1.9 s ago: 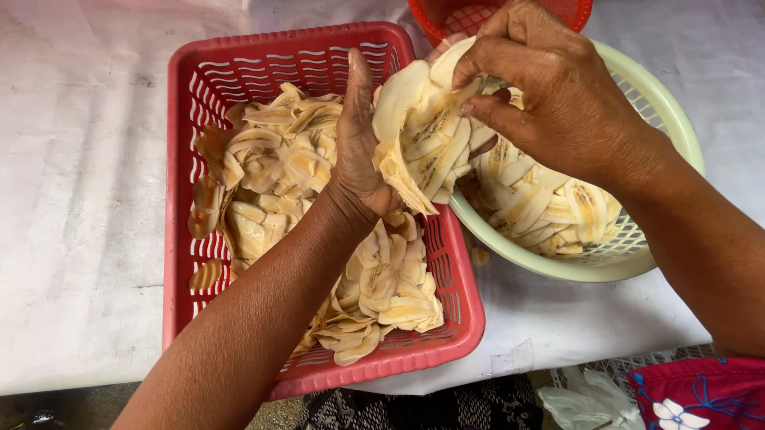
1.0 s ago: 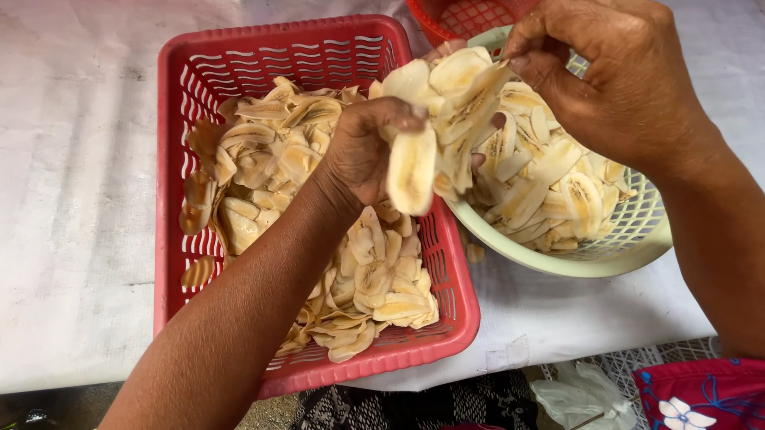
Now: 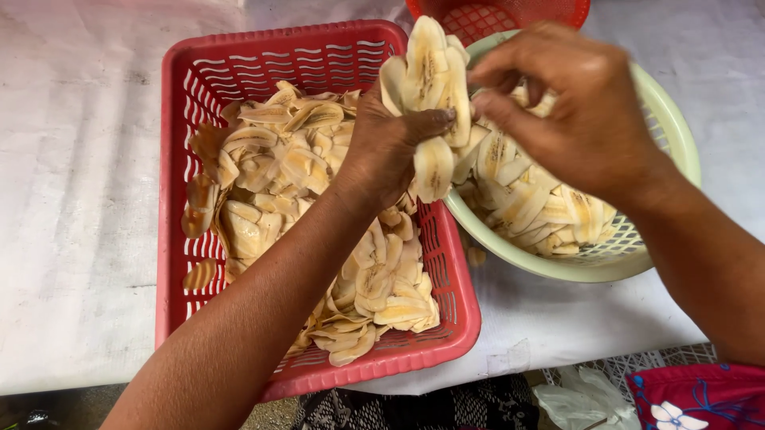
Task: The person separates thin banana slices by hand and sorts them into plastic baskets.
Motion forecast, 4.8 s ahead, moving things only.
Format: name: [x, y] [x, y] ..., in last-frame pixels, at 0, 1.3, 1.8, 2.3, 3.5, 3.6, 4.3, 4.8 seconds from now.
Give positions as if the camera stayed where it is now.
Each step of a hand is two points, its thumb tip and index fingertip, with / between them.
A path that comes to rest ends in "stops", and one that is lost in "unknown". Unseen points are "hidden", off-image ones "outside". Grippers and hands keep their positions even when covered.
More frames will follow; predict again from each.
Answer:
bunch of thin banana slices: [430, 102] [462, 149] [419, 119] [410, 107] [417, 105] stops
left hand: [453, 113]/[446, 67] [478, 167]/[482, 124] [430, 141]/[439, 92] [419, 127]/[423, 82] [426, 129]/[429, 81] stops
right hand: [485, 91]/[485, 71] [481, 102]/[469, 77] [554, 29]/[545, 28] [511, 82]/[500, 74] [504, 81]/[491, 65] [506, 78]/[494, 63] [523, 24]/[525, 12] [478, 115]/[470, 110]

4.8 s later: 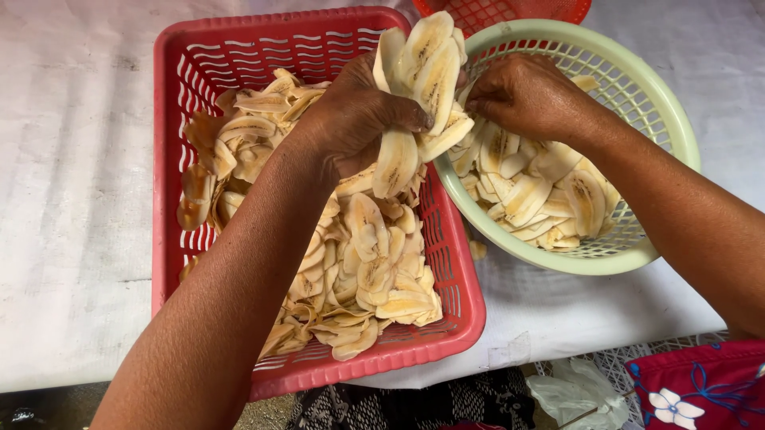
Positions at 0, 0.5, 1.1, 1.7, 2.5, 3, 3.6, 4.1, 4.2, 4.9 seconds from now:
bunch of thin banana slices: [420, 96] [425, 102] [436, 111] [425, 113] [409, 88] [424, 92] [425, 97] [401, 80] [405, 84] [439, 97]
long seeded banana slice: hidden hidden [454, 100] [446, 115] [505, 57] [496, 82] hidden hidden hidden hidden
long banana slice: hidden hidden hidden hidden hidden [443, 68] [460, 76] [526, 61] [535, 70] hidden
left hand: [430, 120]/[435, 70] [435, 130]/[441, 68] [448, 137]/[451, 79] [421, 72]/[434, 85] [412, 71]/[418, 72] [428, 76]/[426, 78] [451, 107]/[447, 95] [410, 81]/[409, 79] [414, 87]/[412, 85] [445, 98]/[441, 99]
right hand: [479, 110]/[471, 105] [514, 44]/[513, 34] [475, 102]/[482, 55] [479, 92]/[491, 84] [535, 46]/[538, 31] [515, 56]/[511, 40] [491, 59]/[500, 53] [555, 50]/[558, 43] [566, 62]/[568, 55] [538, 64]/[541, 43]

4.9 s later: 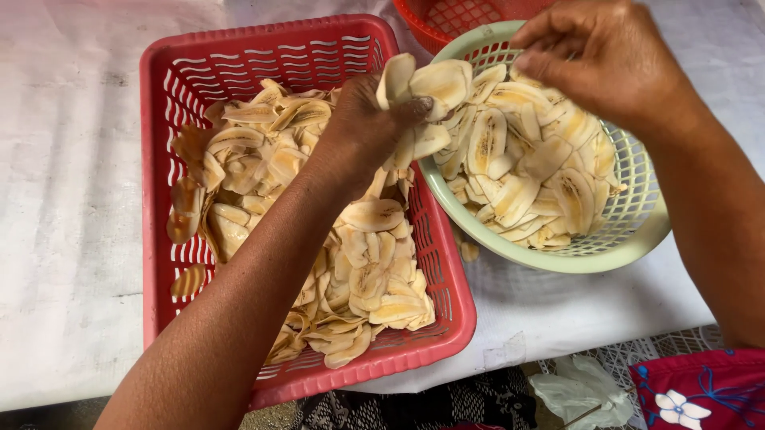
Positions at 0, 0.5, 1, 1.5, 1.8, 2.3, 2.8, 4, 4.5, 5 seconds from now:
bunch of thin banana slices: [422, 99] [421, 97] [419, 102] [420, 101] [425, 103] [431, 107] [403, 81] [431, 91] [405, 82] [409, 84]
thin banana slice: hidden hidden hidden hidden hidden hidden hidden [479, 74] [560, 77] hidden
left hand: [428, 101]/[425, 101] [429, 102]/[429, 103] [427, 105]/[425, 101] [428, 107]/[426, 104] [433, 109]/[425, 103] [439, 107]/[442, 104] [323, 24]/[422, 41] [419, 83]/[421, 76] [400, 77]/[413, 66] [411, 79]/[414, 68]
right hand: [520, 62]/[522, 41] [546, 68]/[550, 57] [536, 63]/[536, 65] [551, 68]/[549, 64] [539, 51]/[536, 44] [497, 86]/[490, 72] [445, 118]/[450, 80] [517, 65]/[515, 59] [587, 76]/[591, 64] [549, 83]/[552, 67]

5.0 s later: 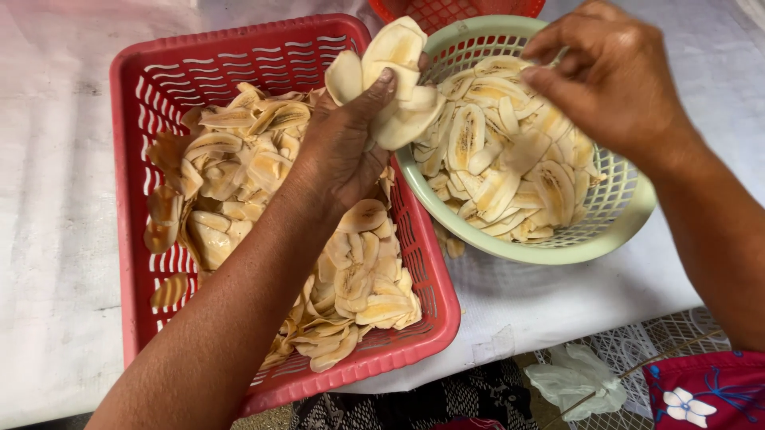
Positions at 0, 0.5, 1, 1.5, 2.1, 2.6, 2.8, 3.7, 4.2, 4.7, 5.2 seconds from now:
bunch of thin banana slices: [387, 81] [409, 92] [386, 88] [385, 96] [421, 106] [436, 120] [419, 102] [400, 91] [396, 91] [443, 115] [429, 106]
left hand: [388, 77]/[392, 65] [425, 100]/[417, 77] [411, 96]/[399, 75] [402, 102]/[393, 82] [414, 112]/[419, 94] [435, 122]/[437, 105] [395, 79]/[419, 85] [357, 50]/[415, 55] [338, 52]/[409, 54] [405, 73]/[455, 76] [386, 74]/[436, 72]
right hand: [530, 75]/[532, 59] [450, 86]/[453, 75] [568, 60]/[573, 50] [577, 105]/[586, 94] [572, 69]/[570, 56] [498, 83]/[495, 74] [488, 96]/[494, 74] [624, 104]/[611, 92] [608, 99]/[588, 88] [515, 87]/[515, 50] [455, 125]/[466, 85]

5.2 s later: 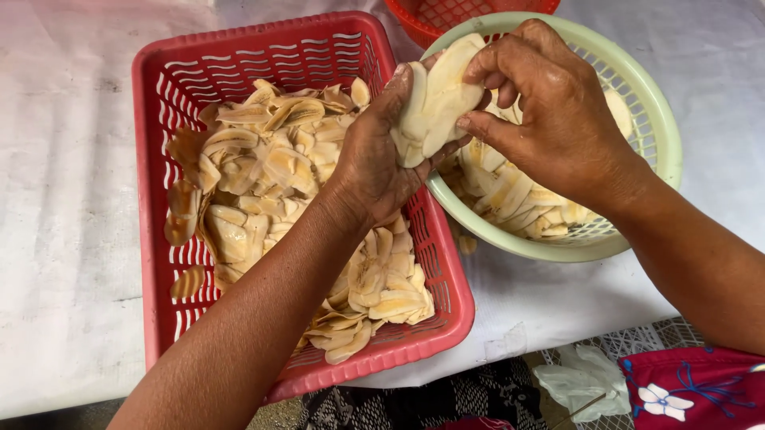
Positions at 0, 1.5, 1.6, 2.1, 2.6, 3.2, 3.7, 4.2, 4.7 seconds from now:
bunch of thin banana slices: [438, 102] [404, 67] [413, 66] [429, 72] [401, 67] [430, 89] [458, 97] [443, 94] [422, 84]
thin banana slice: hidden hidden hidden [473, 73] [523, 85] [602, 158] hidden hidden hidden
narrow banana slice: hidden hidden hidden hidden [450, 78] [471, 103] [504, 114] [487, 110] [470, 107]
left hand: [395, 69]/[444, 68] [446, 82]/[418, 47] [452, 89]/[421, 44] [464, 107]/[426, 43] [417, 83]/[405, 54] [440, 106]/[428, 73] [466, 121]/[455, 79] [454, 119]/[440, 79] [437, 117]/[431, 86]
right hand: [463, 120]/[475, 80] [486, 62]/[495, 58] [475, 79]/[483, 69] [497, 80]/[501, 73] [570, 71]/[568, 61] [612, 137]/[604, 122] [532, 137]/[519, 99] [510, 143]/[504, 98] [570, 150]/[560, 134]

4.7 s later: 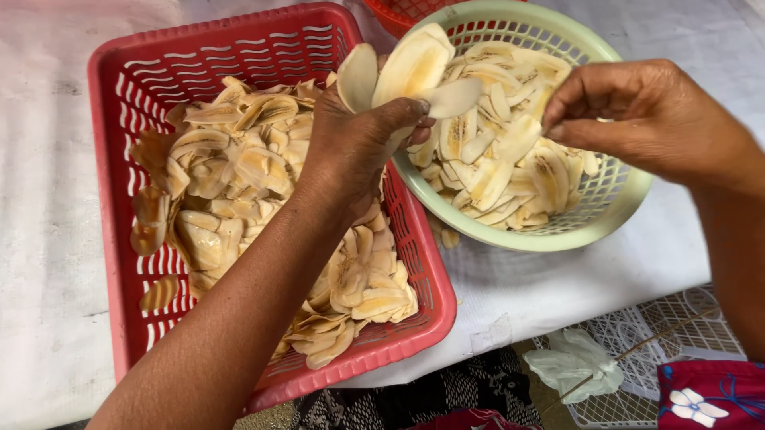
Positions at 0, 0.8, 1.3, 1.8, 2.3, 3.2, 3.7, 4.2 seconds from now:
bunch of thin banana slices: [402, 75] [463, 120] [416, 106] [436, 120] [453, 143] [445, 104] [403, 91] [391, 86]
narrow banana slice: [452, 98] [506, 152] [567, 159] [578, 185] stops
wide banana slice: hidden [476, 118] [431, 103] [451, 120] [493, 147] [480, 105] [482, 99] [536, 115]
left hand: [419, 109]/[411, 77] [475, 158]/[465, 112] [431, 119]/[423, 100] [427, 116]/[428, 111] [464, 138]/[469, 131] [477, 126]/[460, 82] [403, 96]/[407, 76] [402, 100]/[399, 77]
right hand: [555, 139]/[544, 123] [536, 154]/[519, 124] [587, 162]/[572, 145] [598, 167]/[596, 157] [535, 128]/[530, 99] [503, 98]/[511, 64] [531, 85]/[530, 57] [596, 86]/[576, 53]

